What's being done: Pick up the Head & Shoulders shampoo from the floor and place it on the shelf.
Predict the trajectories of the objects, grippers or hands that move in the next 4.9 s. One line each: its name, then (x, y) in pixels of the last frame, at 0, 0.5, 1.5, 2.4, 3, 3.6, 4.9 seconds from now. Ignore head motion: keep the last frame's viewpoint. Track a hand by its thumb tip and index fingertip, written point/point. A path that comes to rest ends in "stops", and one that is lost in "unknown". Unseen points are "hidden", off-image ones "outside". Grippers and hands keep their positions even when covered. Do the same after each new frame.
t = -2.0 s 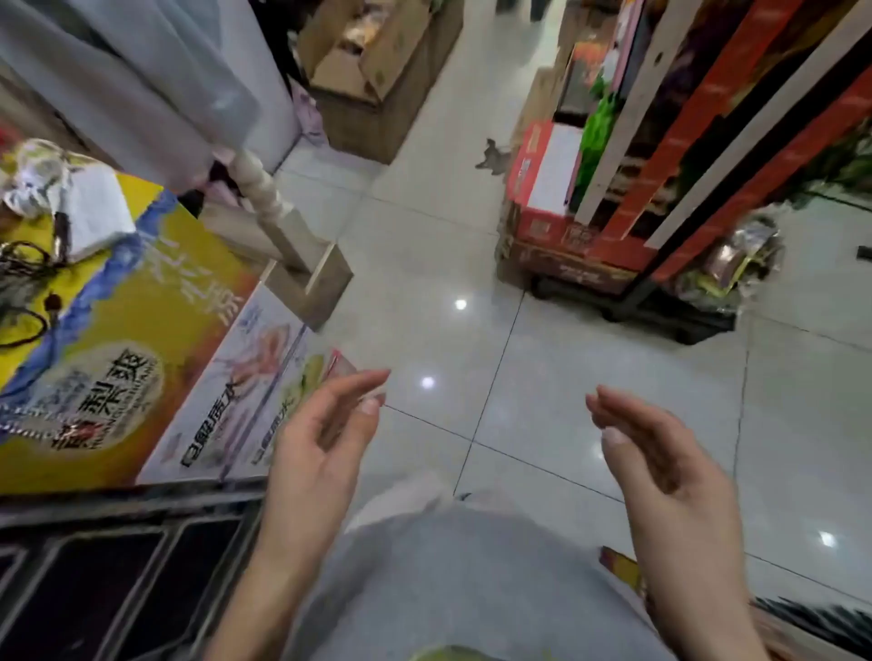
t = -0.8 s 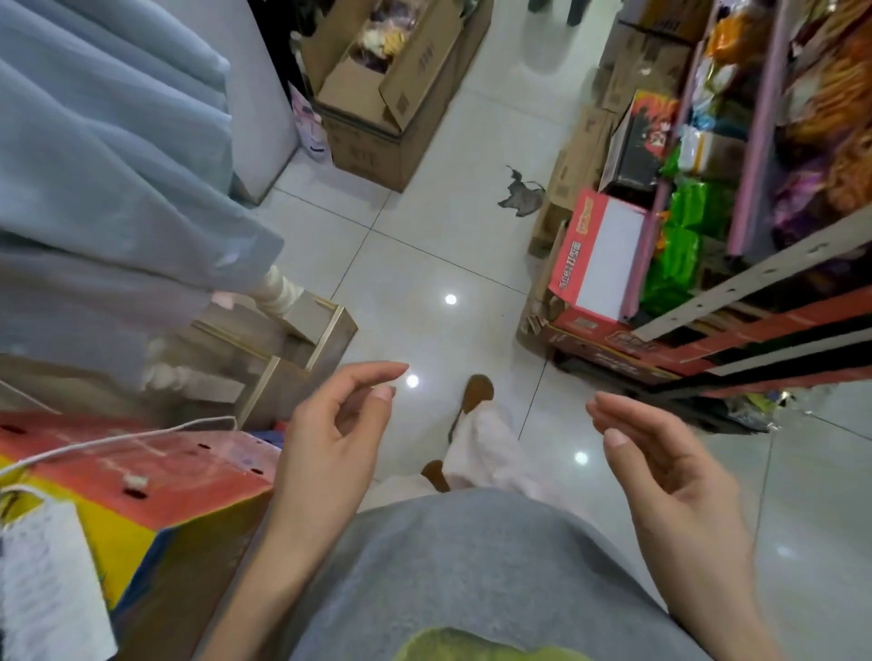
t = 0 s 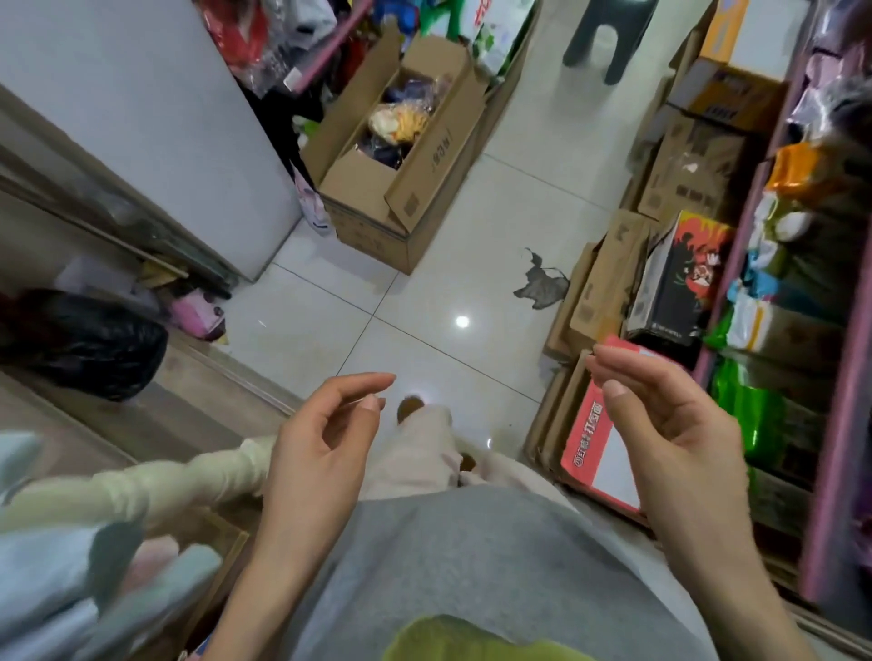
left hand: (375, 401)/(395, 381) (400, 83)/(421, 64) outside outside outside outside outside
right hand: (609, 386)/(596, 351) (570, 95)/(563, 63) outside outside outside outside outside

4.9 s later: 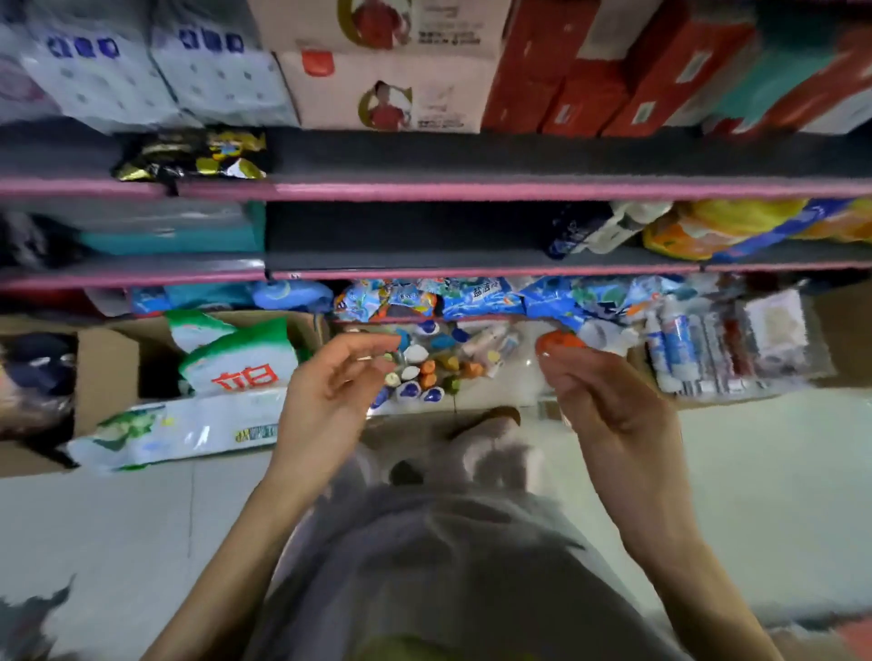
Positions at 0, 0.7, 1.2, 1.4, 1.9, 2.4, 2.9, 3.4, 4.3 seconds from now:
white Head & Shoulders pump bottle with yellow lemon label: (409, 391) (409, 391) (411, 391) (409, 393) (407, 392) (407, 398) (403, 405) (416, 397) (409, 348)
left hand: (382, 366)/(401, 346) (389, 379)/(395, 368) (408, 397)/(404, 388) (411, 403)/(413, 395) (405, 399)/(404, 392) (400, 411)/(406, 402) (394, 420)/(406, 406) (412, 400)/(404, 382) (416, 373)/(416, 346)
right hand: (558, 379)/(544, 358) (424, 373)/(420, 371) (415, 396)/(411, 391) (413, 403)/(410, 393) (409, 403)/(408, 390) (413, 405)/(403, 391) (404, 412)/(402, 401) (417, 380)/(415, 376) (416, 327)/(405, 312)

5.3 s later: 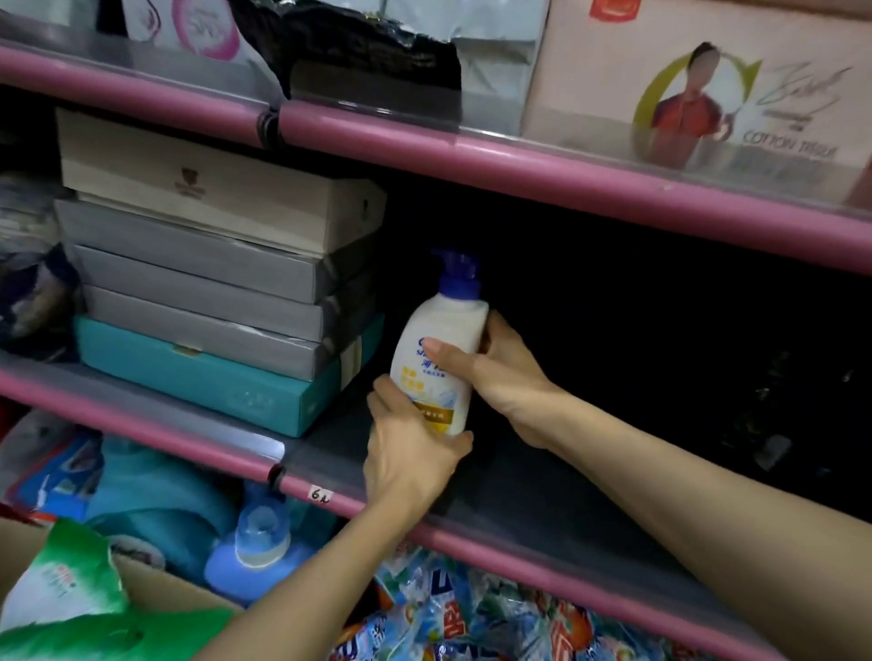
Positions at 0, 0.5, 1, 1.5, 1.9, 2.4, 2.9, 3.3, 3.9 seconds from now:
white Head & Shoulders pump bottle with yellow lemon label: (437, 361) (431, 346) (435, 313) (442, 305) (444, 303) (433, 299) (420, 300) (414, 317) (414, 317)
left hand: (475, 432)/(406, 394) (460, 411)/(398, 372) (460, 367)/(402, 325) (462, 356)/(406, 315) (463, 353)/(415, 317) (456, 350)/(405, 310) (439, 348)/(389, 316) (435, 401)/(441, 387) outside
right hand: (423, 343)/(446, 314) (426, 324)/(449, 288) (436, 289)/(458, 268) (442, 280)/(472, 259) (445, 278)/(472, 262) (435, 277)/(464, 262) (425, 274)/(455, 248) (457, 370)/(456, 356) outside

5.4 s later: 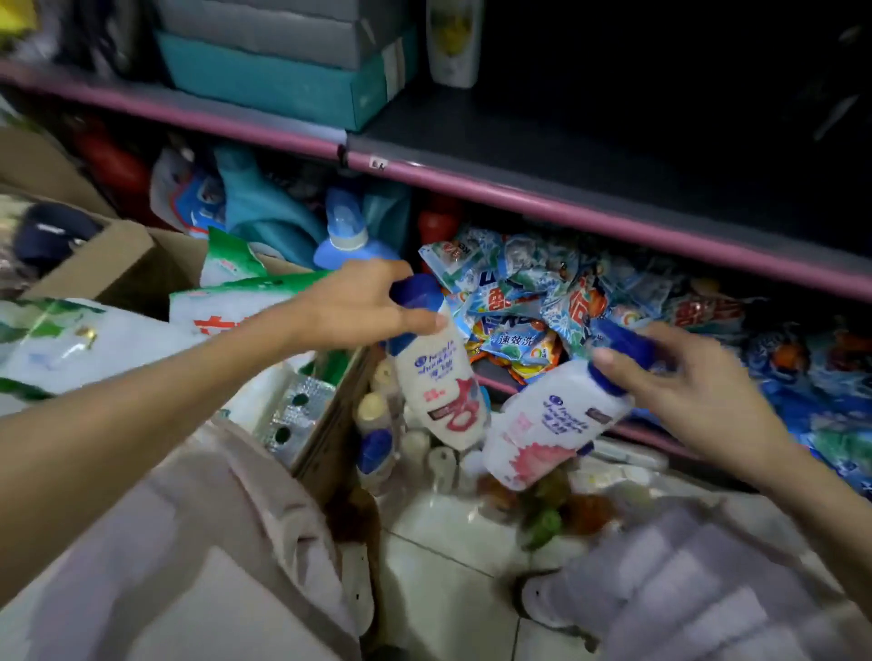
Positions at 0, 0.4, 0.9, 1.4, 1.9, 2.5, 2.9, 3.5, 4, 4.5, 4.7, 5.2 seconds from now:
white Head & Shoulders pump bottle with pink flower label: (559, 418) (789, 157) (824, 195) (615, 156) (505, 135) (469, 110) (462, 118) outside outside outside stops
white Head & Shoulders bottle with blue flip cap and red label: (439, 371) (572, 122) (622, 162) (626, 169) (630, 175) stops
left hand: (444, 321)/(406, 310) (506, 61)/(507, 83) (608, 150)/(550, 176) (582, 280)/(567, 231) (516, 255)/(504, 202) (507, 243)/(479, 187) (501, 243)/(479, 196) (486, 65)/(407, 20) (476, 79)/(417, 34) (474, 59)/(423, 26) stops
right hand: (593, 347)/(617, 369) outside outside outside outside outside outside outside outside outside outside outside

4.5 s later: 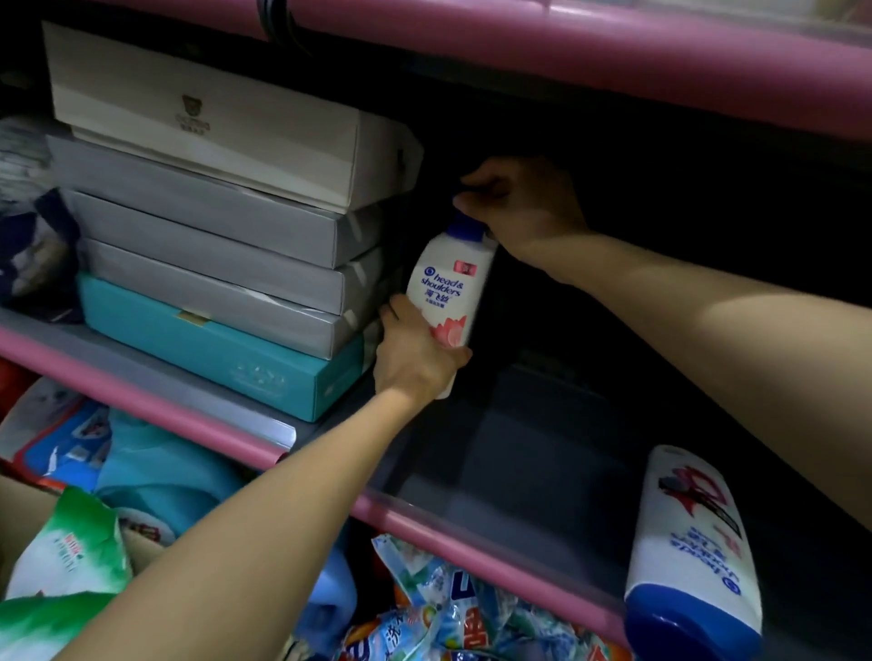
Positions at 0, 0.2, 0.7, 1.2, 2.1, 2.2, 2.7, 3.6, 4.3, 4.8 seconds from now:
white Head & Shoulders bottle with blue flip cap and red label: (692, 552) (692, 552) (692, 552) (692, 552) (673, 534) (680, 532) (721, 495) (612, 434) (578, 408) (549, 372)
left hand: (472, 351)/(416, 308) (474, 345)/(418, 301) (474, 341)/(417, 298) (474, 337)/(418, 298) outside/(675, 547) outside/(686, 544) outside/(822, 491) (725, 366)/(663, 400) (708, 460)/(582, 410) (612, 478)/(513, 416)
right hand: (453, 196)/(457, 183) (457, 194)/(458, 179) (463, 192)/(465, 176) (466, 190)/(466, 174) outside/(657, 533) outside/(662, 524) (764, 617)/(790, 512) (668, 416)/(684, 368) (706, 292)/(681, 315) (601, 272)/(601, 259)

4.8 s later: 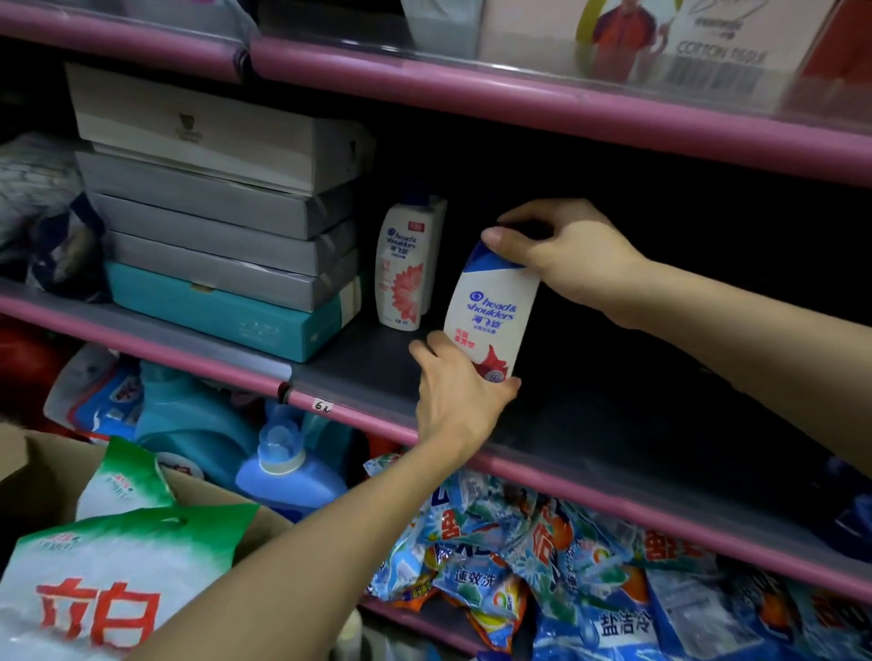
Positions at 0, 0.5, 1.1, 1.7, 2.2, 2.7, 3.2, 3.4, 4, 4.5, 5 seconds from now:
white Head & Shoulders bottle with blue flip cap and red label: (488, 313) (404, 274) (393, 261) (392, 256) (384, 276) stops
white Head & Shoulders bottle with blue flip cap and red label: outside outside outside outside outside outside outside outside outside outside (645, 466)
white Head & Shoulders pump bottle with pink flower label: outside outside outside outside outside outside outside outside outside (539, 627) (859, 457)
left hand: (520, 377)/(450, 341) (430, 320)/(385, 296) (418, 317)/(361, 291) (406, 303)/(367, 292) (402, 343)/(393, 331) outside outside outside outside (275, 645)/(238, 626) (530, 377)/(514, 377)
right hand: (481, 224)/(493, 217) (400, 204)/(409, 179) (393, 260)/(427, 192) (386, 289)/(402, 277) (410, 330)/(418, 324) (443, 640)/(444, 630) outside/(514, 657) outside/(497, 635) (493, 647)/(496, 624) (586, 569)/(586, 527) outside

